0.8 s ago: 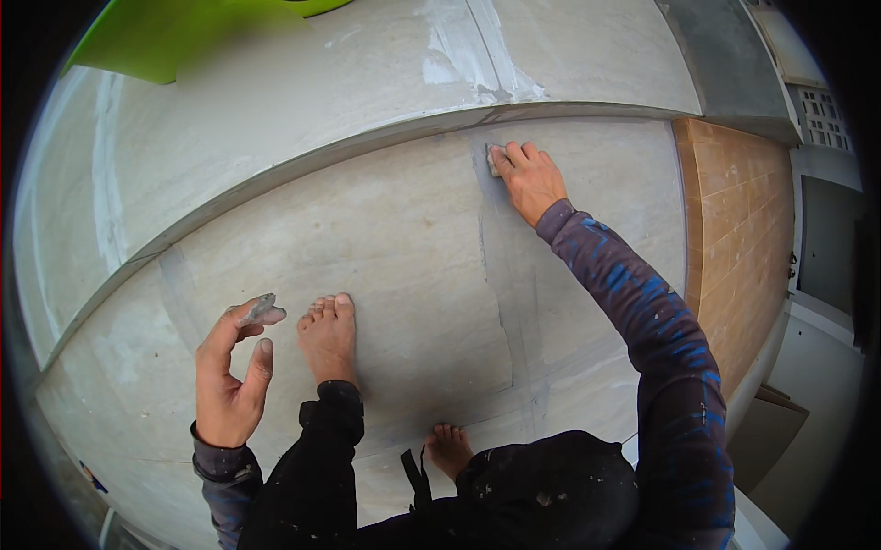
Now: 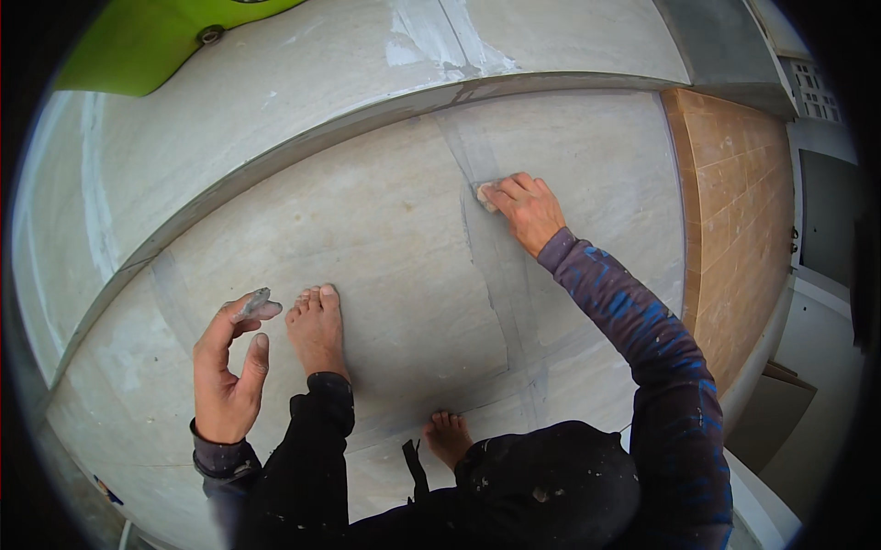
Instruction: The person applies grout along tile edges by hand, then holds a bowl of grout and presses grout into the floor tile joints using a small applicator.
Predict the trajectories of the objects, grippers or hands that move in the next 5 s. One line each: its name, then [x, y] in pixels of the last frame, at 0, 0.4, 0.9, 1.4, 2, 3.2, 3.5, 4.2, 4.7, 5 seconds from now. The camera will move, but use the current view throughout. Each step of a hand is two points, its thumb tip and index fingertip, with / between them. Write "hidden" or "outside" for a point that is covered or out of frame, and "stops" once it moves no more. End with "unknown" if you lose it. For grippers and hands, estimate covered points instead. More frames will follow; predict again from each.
small grout applicator: [486, 197] [482, 178] [450, 116] [515, 345] [485, 177] [560, 356] [466, 394] [565, 420] [565, 373] [566, 338]
left hand: [265, 338]/[262, 298] [265, 333]/[262, 291] [272, 328]/[270, 286] [306, 314]/[311, 268] [334, 282]/[346, 239] [587, 259]/[599, 252] [593, 287]/[608, 281] [593, 268]/[603, 257] [591, 273]/[605, 262] [540, 246]/[560, 233]
right hand: [505, 204]/[486, 192] [499, 195]/[484, 174] [476, 129]/[458, 113] [529, 343]/[518, 329] [501, 203]/[490, 185] [547, 376]/[560, 364] [475, 403]/[482, 387] [555, 422]/[564, 420] [556, 378]/[568, 372] [554, 353]/[569, 347]

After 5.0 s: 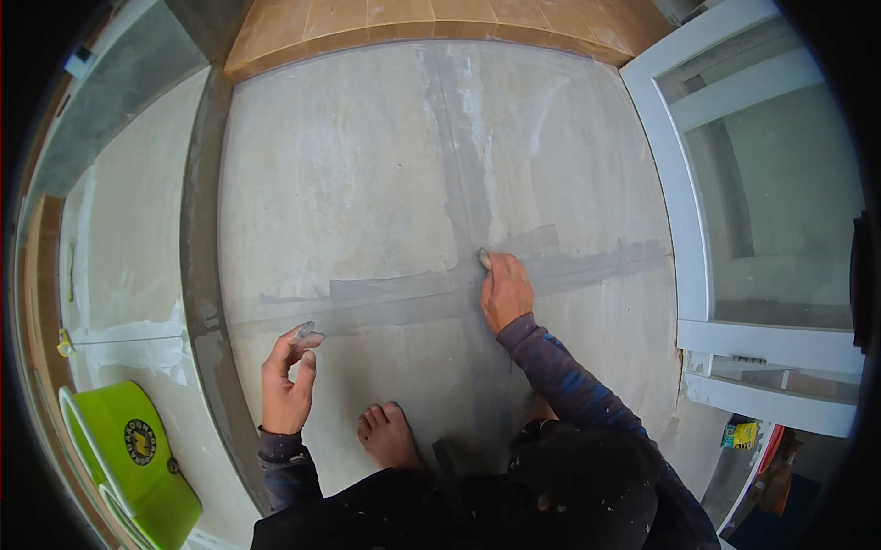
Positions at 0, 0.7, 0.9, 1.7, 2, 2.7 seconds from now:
small grout applicator: [485, 260] [327, 297] [267, 309] [255, 346] [255, 338] [252, 376]
left hand: [315, 355]/[311, 326] [301, 435]/[302, 422] [301, 444]/[298, 429] [296, 493]/[288, 480] [294, 498]/[284, 486] [279, 478]/[273, 466]
right hand: [498, 277]/[497, 257] [332, 309]/[321, 283] [275, 320]/[263, 299] [255, 357]/[249, 339] [256, 350]/[252, 337] [254, 386]/[257, 382]

